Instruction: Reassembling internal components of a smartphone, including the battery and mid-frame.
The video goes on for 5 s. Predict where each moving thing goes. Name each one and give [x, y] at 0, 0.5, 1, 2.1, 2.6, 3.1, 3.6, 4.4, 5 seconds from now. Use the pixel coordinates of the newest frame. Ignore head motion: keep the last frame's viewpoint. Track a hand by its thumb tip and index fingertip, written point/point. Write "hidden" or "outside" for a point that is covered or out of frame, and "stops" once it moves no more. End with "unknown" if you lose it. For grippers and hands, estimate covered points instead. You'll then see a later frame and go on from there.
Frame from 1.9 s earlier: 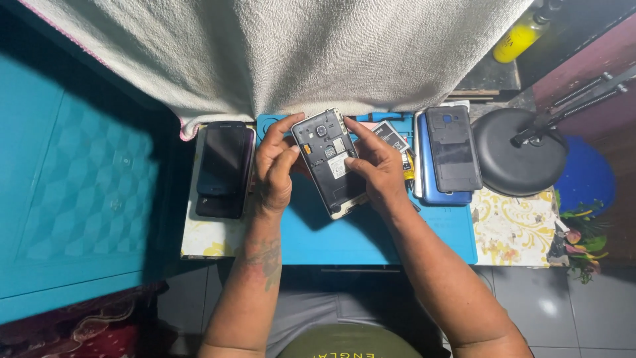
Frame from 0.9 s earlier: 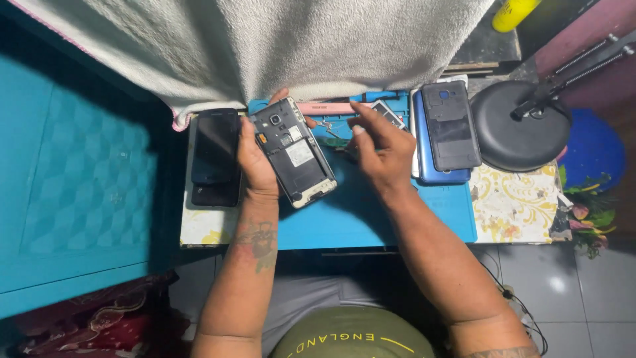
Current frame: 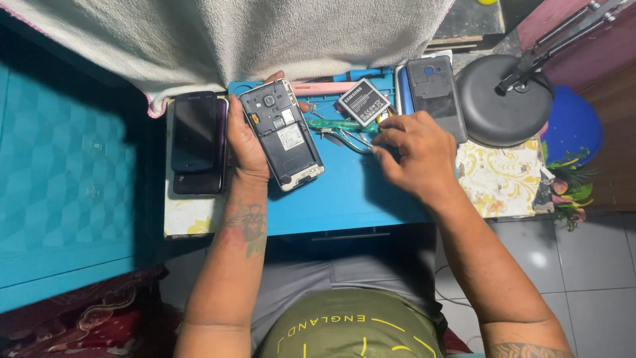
opened smartphone with exposed mid-frame: [282, 134] [282, 135] [281, 135] [283, 137] [285, 139] [283, 138] [285, 141] [289, 139] [293, 143]
small screwdriver with silver shaft: hidden hidden hidden hidden hidden hidden [366, 136] [301, 122] [295, 126]
black tweezers: [383, 147] [395, 173] [394, 173] [385, 168] stops
left hand: [229, 99]/[280, 71] [231, 98]/[282, 73] [229, 97]/[281, 72] [228, 98]/[285, 73] [228, 99]/[290, 73] [223, 99]/[283, 74] [227, 97]/[292, 76] [235, 96]/[287, 72] [249, 97]/[296, 73]
right hand: [374, 146]/[378, 143] [388, 171]/[391, 169] [385, 163]/[390, 161] [392, 161]/[393, 148] [386, 163]/[388, 143] [379, 147]/[385, 143] [355, 127]/[360, 124] [301, 124]/[306, 120] [301, 125]/[304, 124]

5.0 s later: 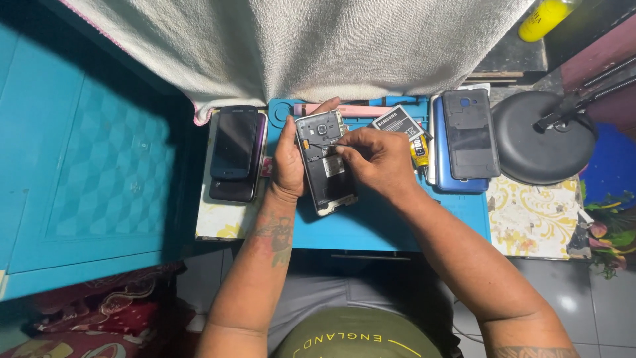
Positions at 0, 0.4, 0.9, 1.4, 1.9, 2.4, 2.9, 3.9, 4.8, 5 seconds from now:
opened smartphone with exposed mid-frame: [327, 162] [327, 163] [327, 162] [326, 161] [326, 163] [326, 162] [319, 151] [312, 152] stops
small screwdriver with silver shaft: [331, 146] [331, 147] [331, 149] [336, 148] [342, 139] [340, 140] [397, 123] [394, 159] stops
left hand: [292, 116]/[337, 96] [290, 116]/[338, 97] [288, 115]/[336, 96] [288, 115]/[334, 96] [290, 116]/[340, 98] [290, 116]/[345, 96] [273, 111]/[321, 91] [260, 113]/[311, 91] stops
right hand: [337, 145]/[340, 145] [339, 148]/[340, 145] [337, 150]/[339, 147] [338, 151]/[341, 145] [348, 143]/[350, 140] [345, 146]/[348, 143] [404, 127]/[404, 126] [402, 173]/[412, 166] [400, 168]/[404, 148] [401, 168]/[407, 145]

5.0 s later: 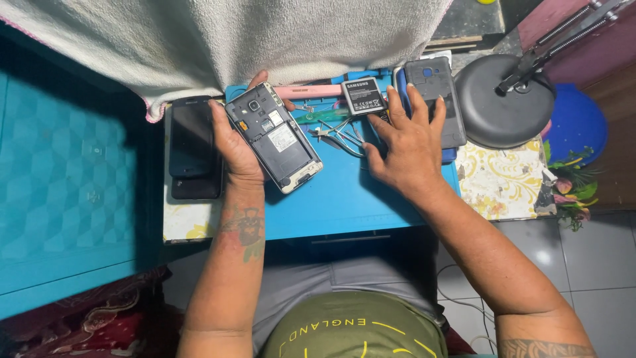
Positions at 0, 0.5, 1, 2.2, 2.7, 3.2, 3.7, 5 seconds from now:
left hand: [208, 103]/[262, 73] [213, 103]/[267, 72] [213, 102]/[268, 72] [226, 101]/[279, 74] stops
right hand: [369, 145]/[372, 121] [370, 135]/[371, 129] [363, 134]/[363, 122] [369, 135]/[364, 126] [373, 120]/[372, 118] [366, 150]/[364, 136] [357, 145]/[359, 140] [359, 138]/[360, 130]

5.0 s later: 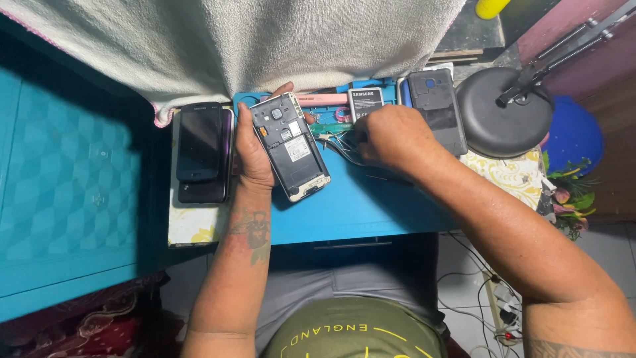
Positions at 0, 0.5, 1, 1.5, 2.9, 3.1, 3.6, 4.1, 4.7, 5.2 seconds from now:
small dark pointed pry tool: hidden hidden hidden [378, 126] [301, 125] [292, 137] [285, 134] stops
left hand: [239, 106]/[292, 84] [237, 107]/[290, 84] [237, 108]/[290, 85] [238, 107]/[291, 84] [248, 109]/[291, 84] [249, 108]/[290, 81] [250, 109]/[289, 83] [250, 110]/[283, 81] [257, 110]/[282, 79] [259, 109]/[285, 80]
right hand: [364, 147]/[364, 138] [363, 154]/[368, 144] [363, 156]/[368, 145] [368, 134]/[365, 131] [307, 126]/[304, 124] [297, 139]/[297, 139] [295, 134]/[293, 138] stops

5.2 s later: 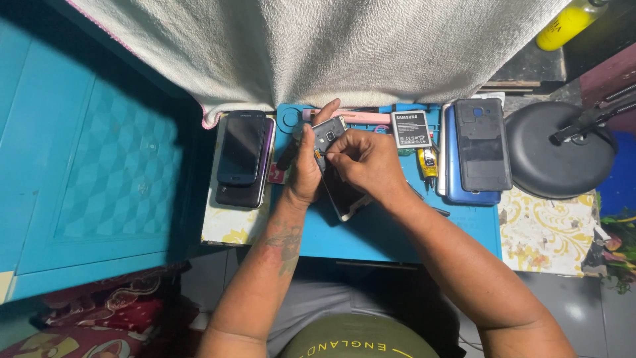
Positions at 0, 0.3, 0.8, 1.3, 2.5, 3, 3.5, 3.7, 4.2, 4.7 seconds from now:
opened smartphone with exposed mid-frame: [338, 168] [339, 167] [337, 167] [334, 168] [333, 167] [326, 162] [324, 144] [324, 140] [345, 139] [351, 143]
small dark pointed pry tool: [325, 153] [325, 154] [324, 155] [325, 154] [325, 157] [345, 146] [357, 134] [356, 132] [377, 103] [379, 102]
left hand: [303, 125]/[331, 98] [303, 124]/[333, 98] [299, 124]/[333, 99] [290, 122]/[337, 97] [288, 122]/[340, 98] [266, 124]/[320, 95] [263, 125]/[292, 92] [264, 125]/[286, 92] [275, 121]/[341, 112] [294, 125]/[336, 104]
right hand: [332, 155]/[331, 159] [331, 154]/[332, 158] [330, 155]/[331, 158] [333, 157]/[334, 161] [331, 159]/[333, 162] [354, 149]/[353, 149] [357, 141]/[356, 140] [358, 139]/[357, 139] [380, 107]/[379, 104] [384, 103]/[384, 103]

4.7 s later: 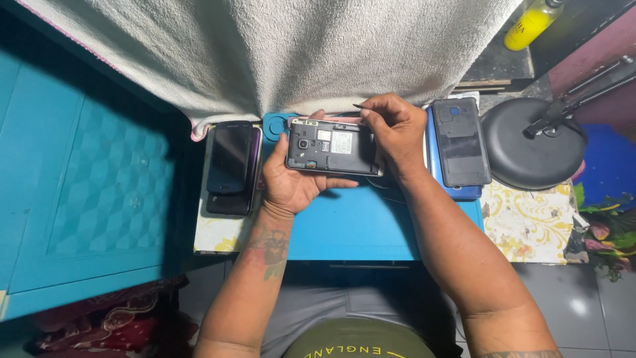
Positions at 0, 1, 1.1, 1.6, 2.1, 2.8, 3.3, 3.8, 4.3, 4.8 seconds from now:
opened smartphone with exposed mid-frame: [335, 147] [325, 138] [327, 138] [327, 138] [329, 138] [336, 145] [335, 145] [336, 145] [338, 149] [332, 145]
small dark pointed pry tool: [360, 106] [331, 155] [332, 154] [331, 154] [332, 156] [334, 149] [336, 147] [336, 148] [337, 150] [353, 132]
right hand: [364, 108]/[364, 108] [339, 153]/[337, 155] [342, 154]/[339, 155] [341, 153]/[339, 155] [342, 154]/[340, 158] [344, 148]/[342, 152] [346, 146]/[344, 150] [345, 145]/[344, 150] [341, 147]/[341, 151] [357, 133]/[357, 134]

